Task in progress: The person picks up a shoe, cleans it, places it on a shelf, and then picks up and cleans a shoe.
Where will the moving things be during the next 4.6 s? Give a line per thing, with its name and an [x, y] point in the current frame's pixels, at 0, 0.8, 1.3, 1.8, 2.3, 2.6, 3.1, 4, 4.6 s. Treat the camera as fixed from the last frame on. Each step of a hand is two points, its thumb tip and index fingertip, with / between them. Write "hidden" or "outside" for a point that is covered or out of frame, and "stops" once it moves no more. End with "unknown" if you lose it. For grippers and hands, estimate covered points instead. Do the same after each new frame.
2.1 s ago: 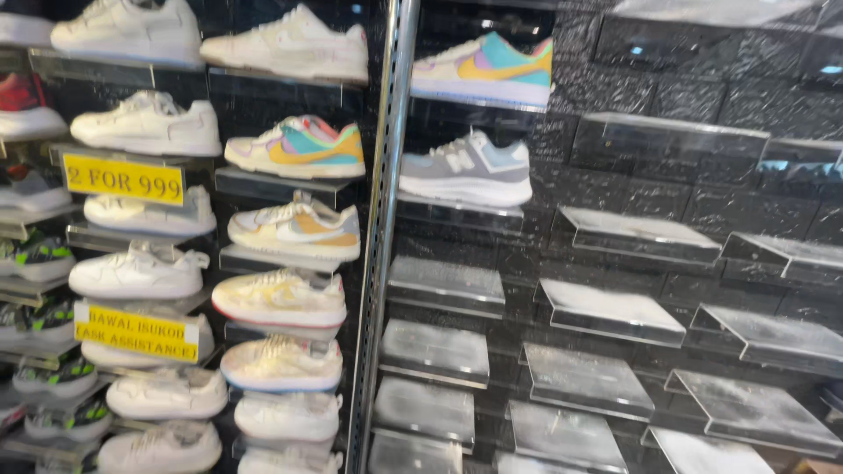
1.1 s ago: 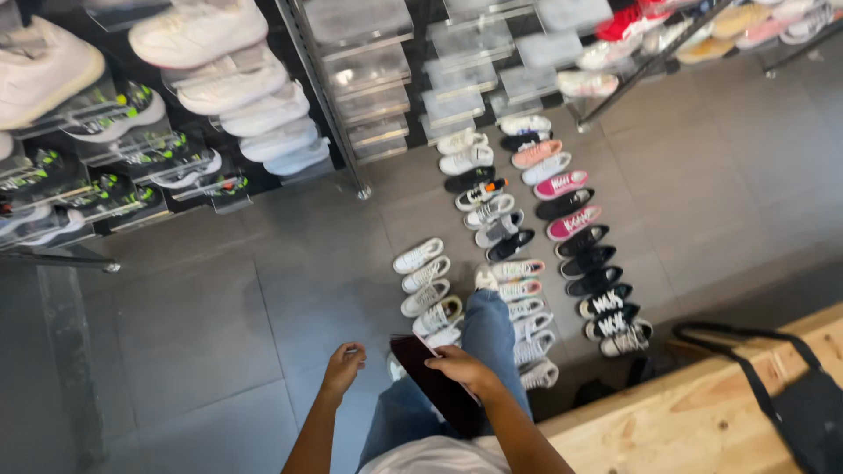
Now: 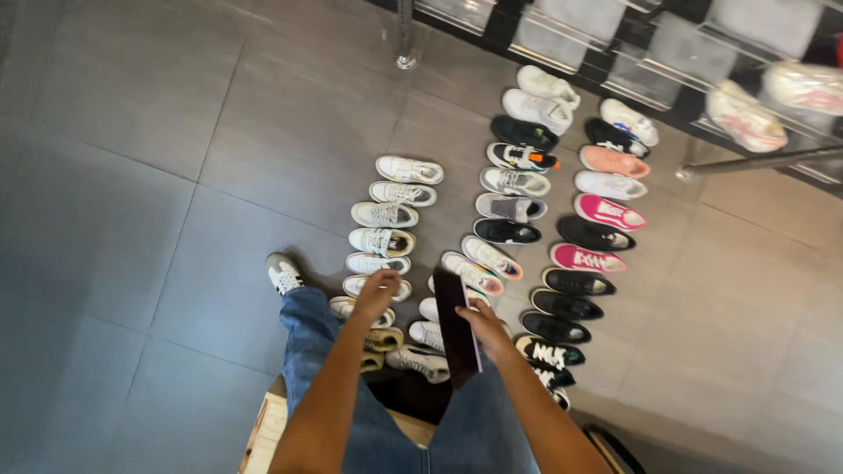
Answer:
lilac brush with dark bristles: [456, 327] [453, 193] [448, 179] [469, 207] [451, 287] [417, 364] [373, 417] [354, 389] [351, 412]
white and tan sneaker with green sole: [410, 170] [410, 170] [398, 159] [397, 182] [346, 308] [283, 440] [292, 418] [273, 423] [252, 436]
left hand: [397, 286]/[398, 277] [386, 186]/[378, 177] [388, 172]/[380, 166] [389, 168]/[382, 153] [345, 222]/[372, 219] [310, 318]/[359, 303] [333, 311]/[358, 309] [336, 316]/[343, 328] [317, 315]/[332, 325]
right hand: [453, 316]/[459, 310] [459, 183]/[454, 186] [459, 175]/[453, 173] [483, 202]/[472, 202] [467, 286]/[461, 271] [427, 368]/[424, 350] [377, 416]/[405, 388] [357, 379]/[371, 362] [353, 411]/[365, 383]

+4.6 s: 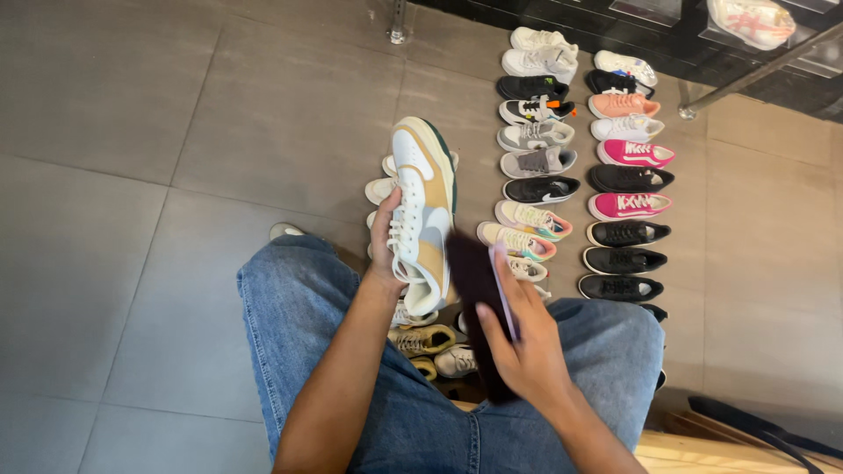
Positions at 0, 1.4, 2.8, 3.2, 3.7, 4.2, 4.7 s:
lilac brush with dark bristles: [483, 311] [520, 188] [508, 235] [495, 240] [559, 203] [576, 176] [509, 186]
white and tan sneaker with green sole: [423, 215] [451, 214] [454, 233] [453, 230] [461, 228] [461, 228] [445, 257]
left hand: [405, 185]/[431, 189] [428, 191]/[462, 189] [452, 197]/[481, 201] [455, 197]/[477, 204] [446, 206]/[475, 210] stops
right hand: [484, 312]/[497, 256] [523, 191]/[555, 143] [526, 221]/[555, 172] [513, 226]/[542, 179] [563, 197]/[600, 156] [583, 166]/[631, 123] [524, 184]/[563, 127]

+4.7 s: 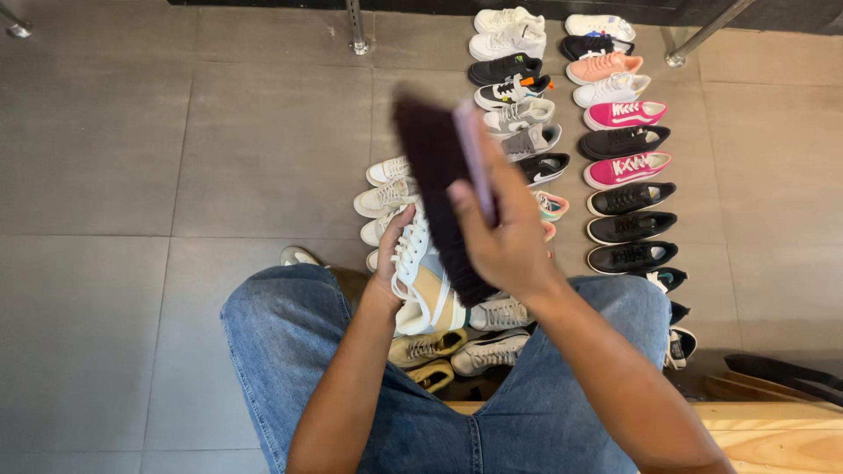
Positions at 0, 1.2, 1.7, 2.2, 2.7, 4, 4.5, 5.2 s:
lilac brush with dark bristles: [445, 191] [481, 218] [531, 177] [517, 168] [518, 181] [475, 268] [498, 285] [452, 186]
white and tan sneaker with green sole: [427, 263] [431, 258] [450, 220] [431, 224] [429, 235] [372, 217] [414, 222] [409, 230]
left hand: [416, 217]/[446, 214] [426, 228]/[431, 202] [466, 238]/[421, 193] [444, 252]/[391, 207] [445, 273]/[389, 220] [351, 231]/[322, 186] [332, 234]/[372, 189] [364, 203]/[380, 180]
right hand: [461, 185]/[485, 121] [501, 204]/[519, 149] [532, 174]/[561, 118] [527, 176]/[540, 126] [525, 186]/[520, 137] [484, 247]/[474, 231] [481, 244]/[453, 251] [467, 195]/[487, 123]

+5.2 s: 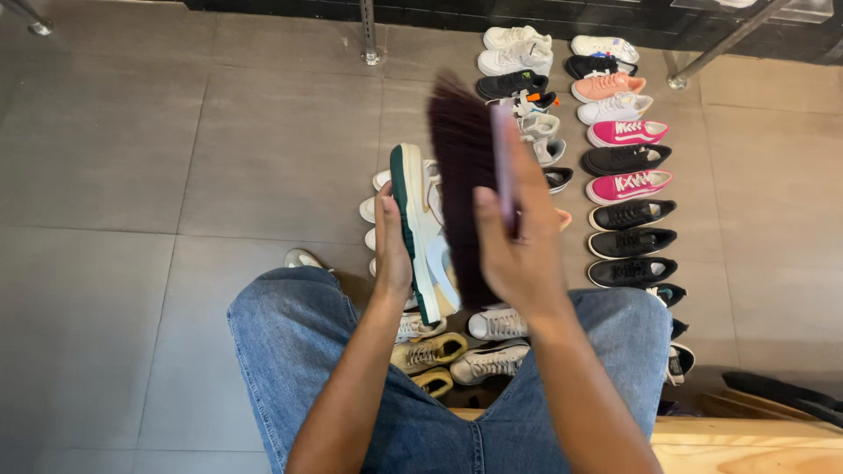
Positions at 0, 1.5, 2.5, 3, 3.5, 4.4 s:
lilac brush with dark bristles: [472, 191] [391, 140] [477, 276] [503, 264] [491, 268] [508, 243]
white and tan sneaker with green sole: [421, 234] [409, 243] [372, 224] [442, 230] [431, 242] [458, 260]
left hand: [381, 206]/[395, 185] [389, 227]/[370, 194] [301, 221]/[331, 180] [378, 203]/[423, 203] [414, 190]/[436, 224] [469, 256]/[440, 233]
right hand: [485, 200]/[508, 133] [400, 189]/[390, 134] [486, 264]/[484, 250] [511, 243]/[489, 242] [499, 270]/[485, 243] [506, 256]/[519, 216]

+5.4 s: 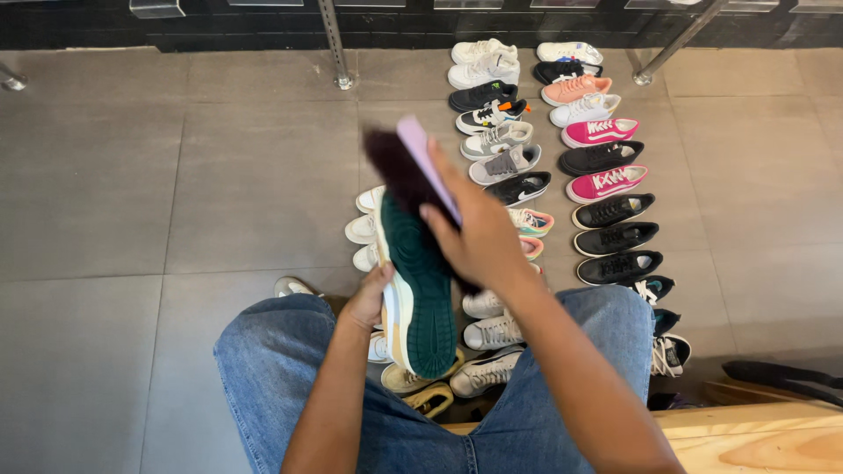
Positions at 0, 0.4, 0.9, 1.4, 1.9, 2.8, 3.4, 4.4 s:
lilac brush with dark bristles: [419, 191] [461, 315] [456, 197] [489, 229] [485, 229] [470, 260] [437, 301] [419, 301]
white and tan sneaker with green sole: [415, 283] [420, 260] [437, 283] [434, 288] [434, 277] [396, 267] [377, 272] [368, 251]
left hand: [397, 272]/[411, 257] [416, 272]/[406, 245] [451, 294]/[441, 233] [419, 256]/[437, 254] [456, 310]/[448, 244] [375, 272]/[354, 243] [340, 252]/[338, 241] [332, 220]/[351, 221]
right hand: [428, 223]/[434, 154] [469, 347]/[490, 290] [451, 219]/[476, 168] [477, 239]/[497, 226] [475, 241]/[490, 226] [463, 259]/[477, 246] [444, 317]/[454, 291] [427, 327]/[437, 293]

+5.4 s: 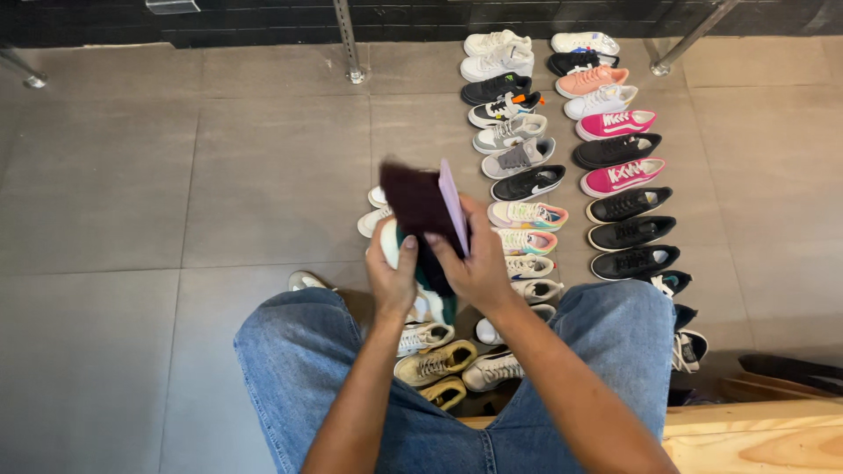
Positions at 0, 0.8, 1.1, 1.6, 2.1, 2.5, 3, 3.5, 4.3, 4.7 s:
lilac brush with dark bristles: [428, 217] [478, 266] [458, 261] [486, 261] [444, 263] [464, 262] [512, 251] [474, 273] [488, 275] [470, 274]
white and tan sneaker with green sole: [419, 273] [397, 238] [361, 239] [419, 258] [393, 256] [412, 258] [445, 270] [417, 256] [419, 251] [413, 250]
left hand: [413, 244]/[410, 227] [354, 227]/[358, 216] [278, 248]/[323, 227] [446, 272]/[434, 254] [374, 256]/[384, 246] [418, 260]/[414, 250] [469, 272]/[450, 264] [405, 261]/[415, 250] [410, 263]/[420, 250] [370, 272]/[402, 250]
right hand: [430, 243]/[453, 208] [481, 257]/[471, 259] [464, 283]/[464, 263] [479, 274]/[486, 254] [451, 278]/[449, 257] [463, 278]/[463, 251] [536, 277]/[524, 239] [501, 263]/[478, 272] [531, 296]/[485, 276] [496, 277]/[474, 269]

